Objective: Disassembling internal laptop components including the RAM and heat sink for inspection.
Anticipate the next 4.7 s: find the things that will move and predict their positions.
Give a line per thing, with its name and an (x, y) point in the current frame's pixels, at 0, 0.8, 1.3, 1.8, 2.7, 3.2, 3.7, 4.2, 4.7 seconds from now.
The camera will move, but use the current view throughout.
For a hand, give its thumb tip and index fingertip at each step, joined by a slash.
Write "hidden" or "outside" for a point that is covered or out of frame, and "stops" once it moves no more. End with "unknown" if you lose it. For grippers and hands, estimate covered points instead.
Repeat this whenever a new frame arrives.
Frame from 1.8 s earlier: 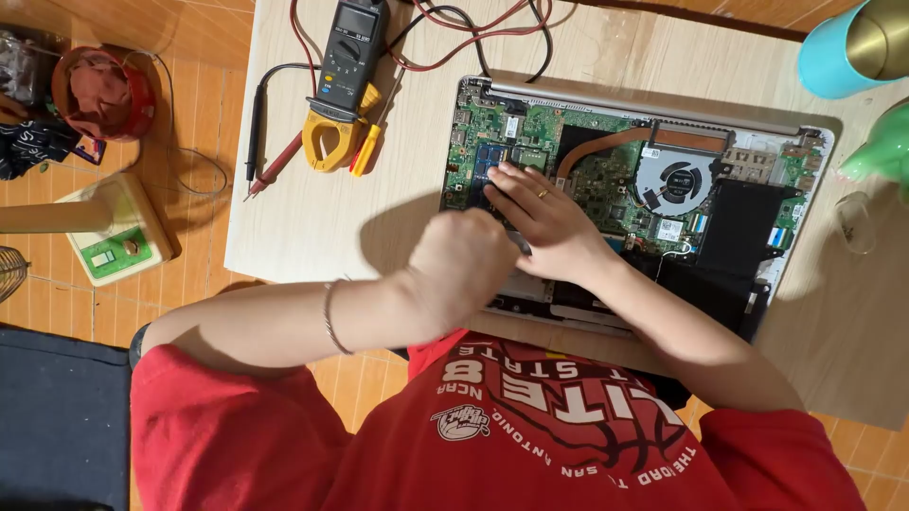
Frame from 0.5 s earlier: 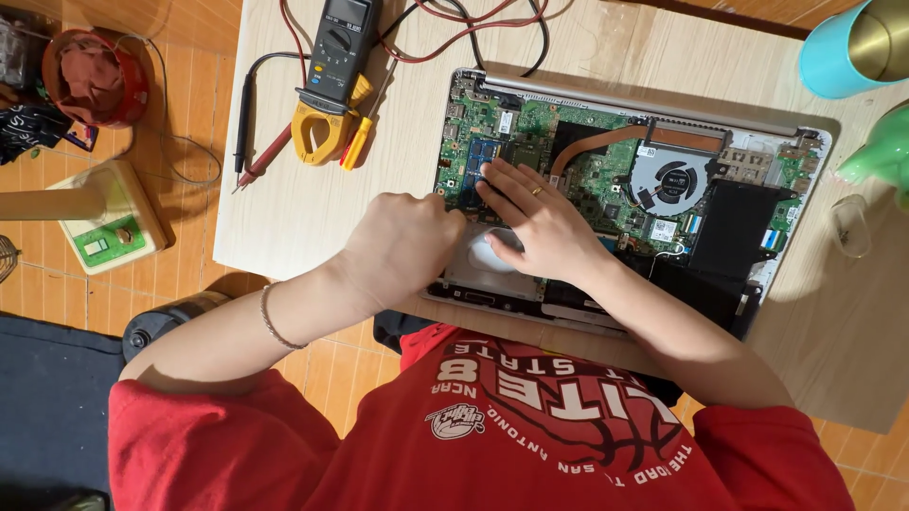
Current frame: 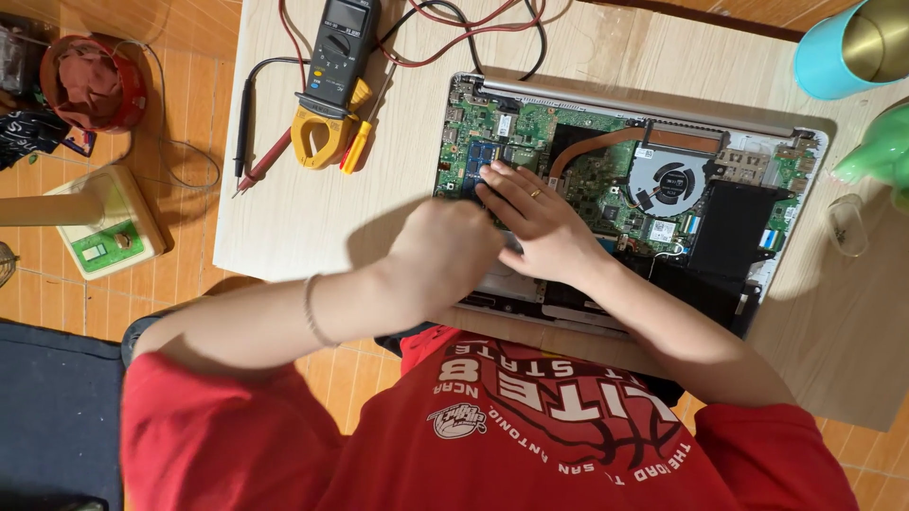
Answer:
blue RAM stick: (476, 168) (476, 168) (477, 162) (551, 148) (666, 51) (656, 37) stops
yellow and black screwdriver: (454, 195) (433, 137) (458, 149) (497, 113) (450, 64) (464, 179) (466, 180) hidden hidden
left hand: (466, 252)/(464, 254) (461, 141)/(432, 156) (479, 167)/(458, 145) (539, 144)/(520, 128) (479, 67)/(466, 88) (460, 193)/(468, 166) (460, 198)/(482, 167) (519, 141)/(510, 149) (500, 193)/(501, 190)
right hand: (495, 246)/(483, 189) (492, 224)/(491, 192) (499, 232)/(504, 213) (555, 163)/(555, 159) (658, 64)/(669, 62) (520, 204)/(525, 173) (520, 215)/(523, 181) (517, 208)/(518, 185) (515, 209)/(524, 177)

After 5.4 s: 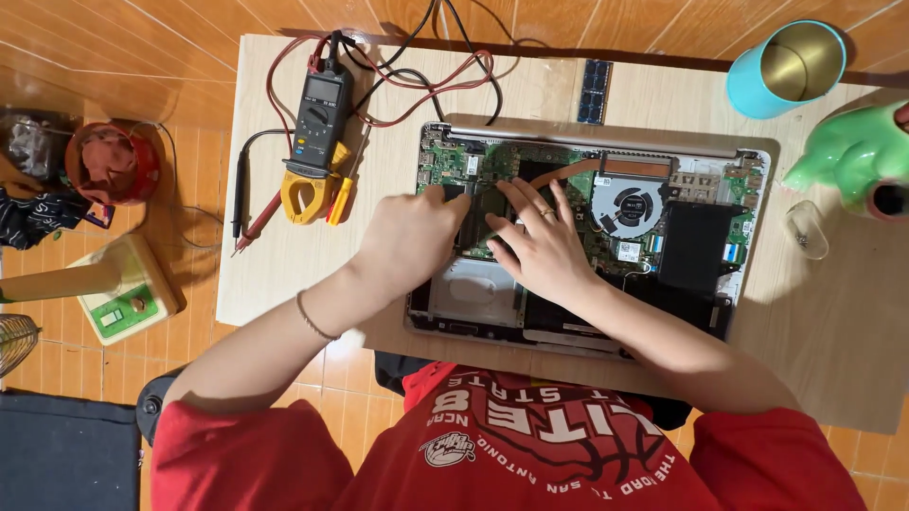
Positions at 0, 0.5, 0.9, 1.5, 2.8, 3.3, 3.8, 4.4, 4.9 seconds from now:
green RAM stick: (493, 206) (493, 206) (493, 206) (493, 206) (511, 203) (531, 172) (652, 84) (630, 92) (626, 96)
yellow and black screwdriver: (462, 207) (445, 221) (432, 232) hidden (398, 225) (468, 156) stops
left hand: (448, 223)/(453, 206) (509, 241)/(512, 232) (422, 252)/(443, 209) (442, 264)/(436, 267) (418, 225)/(418, 209) (512, 175)/(479, 172) (499, 157)/(479, 167) stops
right hand: (490, 245)/(494, 223) (495, 255)/(493, 211) (492, 246)/(494, 221) (490, 245)/(495, 222) (505, 243)/(517, 184) (523, 213)/(557, 158) (655, 121)/(666, 30) (639, 128)/(643, 39) (622, 122)/(616, 70)

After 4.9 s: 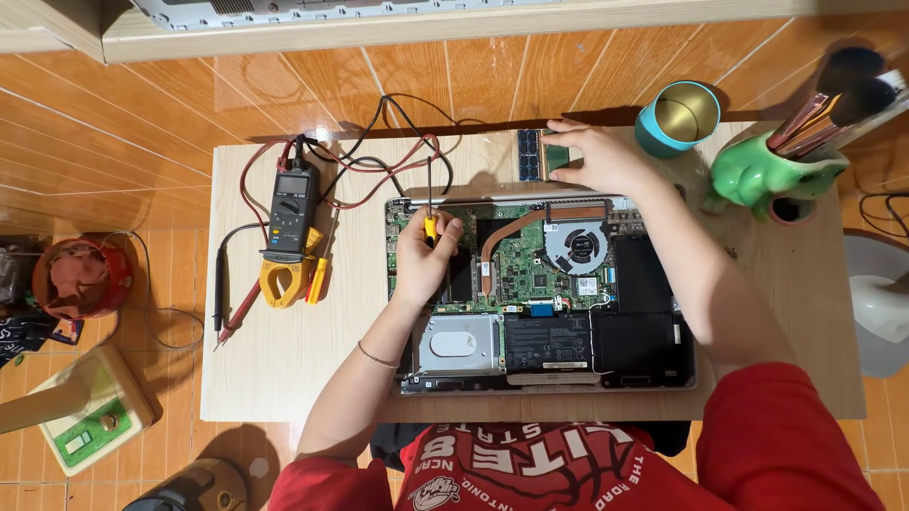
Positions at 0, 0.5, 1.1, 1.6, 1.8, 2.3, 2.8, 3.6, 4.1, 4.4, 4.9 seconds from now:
yellow and black screwdriver: (430, 224) (435, 223) (405, 217) (383, 272) (387, 273) (390, 312) (425, 304) (431, 290) (371, 285) (355, 288) (365, 257)
left hand: (458, 223)/(443, 235) (462, 226)/(444, 239) (425, 217)/(421, 218) (397, 273)/(389, 253) (398, 273)/(391, 251) (393, 317)/(387, 289) (412, 350)/(412, 312) (424, 332)/(420, 296) (371, 290)/(367, 267) (362, 286)/(349, 277) (367, 274)/(355, 257)
right hand: (553, 179)/(539, 139) (536, 176)/(519, 140) (636, 278)/(624, 225) (647, 329)/(664, 275) (661, 326)/(670, 274) (583, 330)/(580, 270) (462, 340)/(462, 268) (468, 326)/(466, 285) (469, 317)/(491, 314) (499, 333)/(531, 346) (506, 374)/(531, 377)

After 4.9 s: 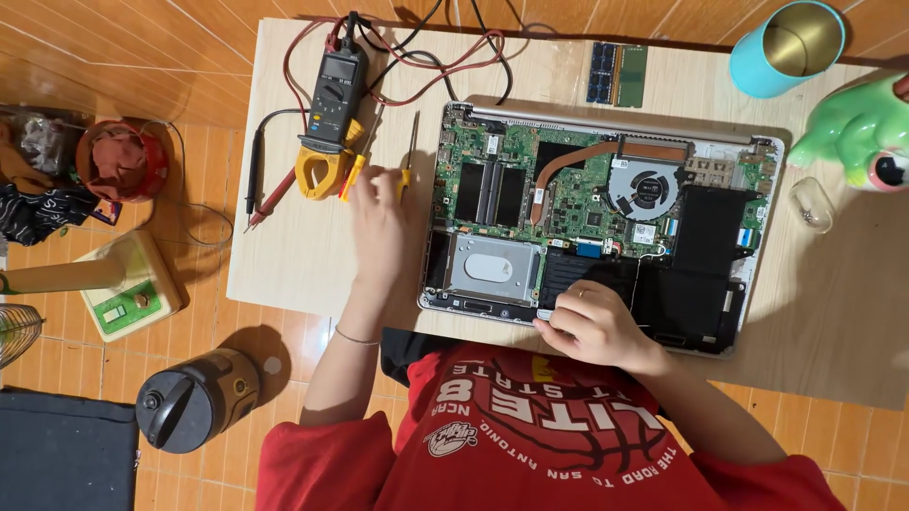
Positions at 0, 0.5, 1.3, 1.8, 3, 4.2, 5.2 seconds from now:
yellow and red screwdriver: (354, 173) (360, 179) (440, 227) (432, 236) (469, 228) hidden hidden
left hand: (406, 195)/(396, 174) (366, 179)/(344, 186) (443, 234)/(438, 226) (434, 242)/(439, 235) (466, 243)/(484, 217) (512, 249)/(510, 247) (518, 238)/(519, 227)
right hand: (537, 321)/(564, 329) (544, 322)/(570, 330) (721, 286)/(763, 267) (723, 280)/(760, 263) (535, 224)/(530, 196) (534, 228)/(531, 200) (539, 222)/(538, 199)

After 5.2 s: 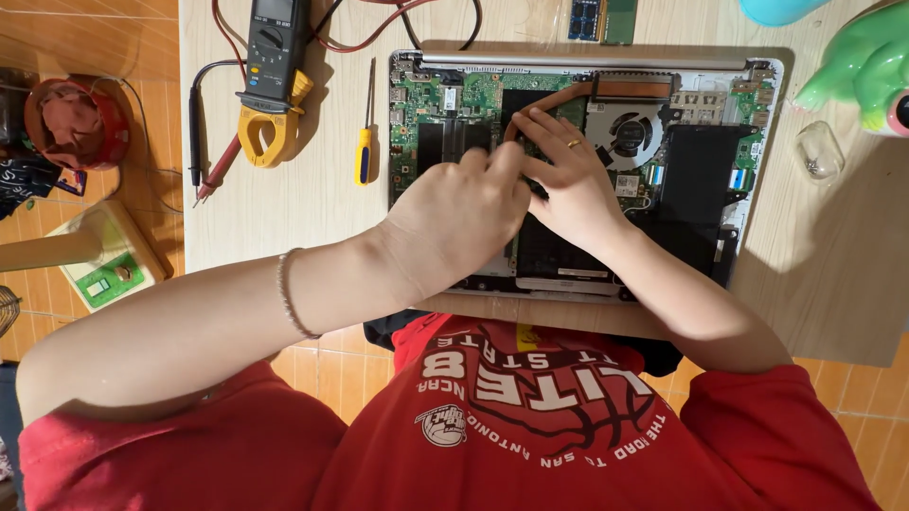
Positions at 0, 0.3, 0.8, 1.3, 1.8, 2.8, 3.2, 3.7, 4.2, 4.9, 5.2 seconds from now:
yellow and red screwdriver: hidden hidden hidden hidden hidden (392, 118) (315, 52) (345, 61) (342, 64) (339, 53) (343, 51)
left hand: (484, 209)/(485, 195) (490, 211)/(486, 197) (483, 203)/(480, 198) (500, 216)/(530, 179) (483, 203)/(481, 192) (400, 118)/(378, 109) (280, 25)/(321, 43) (312, 37)/(348, 51) (311, 41)/(348, 56) (308, 26)/(343, 49) (312, 26)/(343, 49)
right hand: (515, 184)/(512, 158) (515, 185)/(511, 156) (511, 192)/(504, 179) (500, 195)/(502, 177) (505, 191)/(504, 178) (496, 200)/(499, 194) (488, 210)/(499, 202) (481, 212)/(491, 205) (484, 216)/(492, 211) (618, 123)/(623, 112) outside

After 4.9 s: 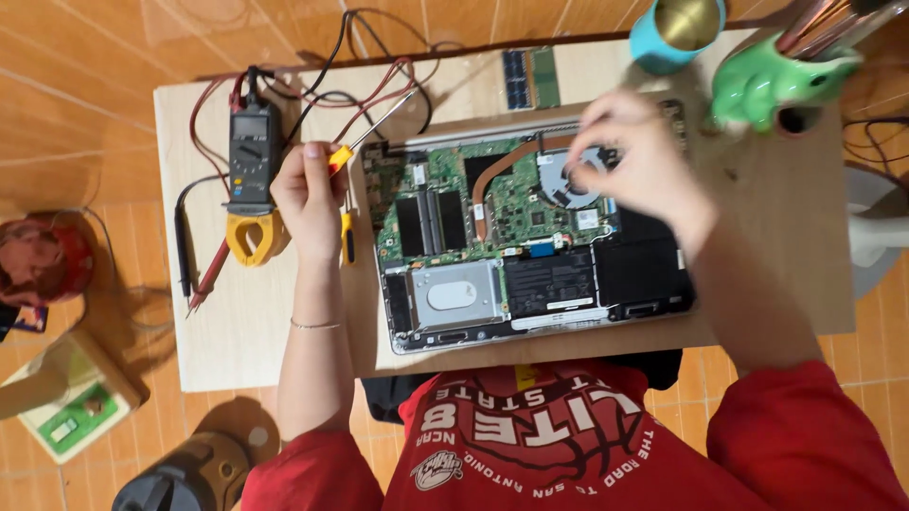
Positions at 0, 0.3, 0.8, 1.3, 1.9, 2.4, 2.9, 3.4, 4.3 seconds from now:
yellow and red screwdriver: (338, 159) (341, 156) (342, 159) (341, 161) (342, 157) (347, 159) (328, 193) (385, 255) (399, 191)
teal tin with gold interior: (676, 31) (676, 31) (676, 31) (676, 31) (660, 30) (596, 67) stops
left hand: (312, 143)/(341, 155) (314, 143)/(340, 155) (314, 145)/(340, 157) (315, 146)/(341, 158) (317, 143)/(342, 153) (324, 144)/(348, 154) (333, 189)/(338, 181) (379, 272)/(390, 248) (402, 213)/(413, 186)
right hand: (575, 172)/(578, 164) (701, 19)/(703, 8) (695, 15)/(703, 6) (698, 16)/(700, 10) (643, 60)/(652, 48) (623, 97)/(598, 85) (625, 119)/(625, 93) (492, 205)/(481, 202) (487, 236)/(472, 210)

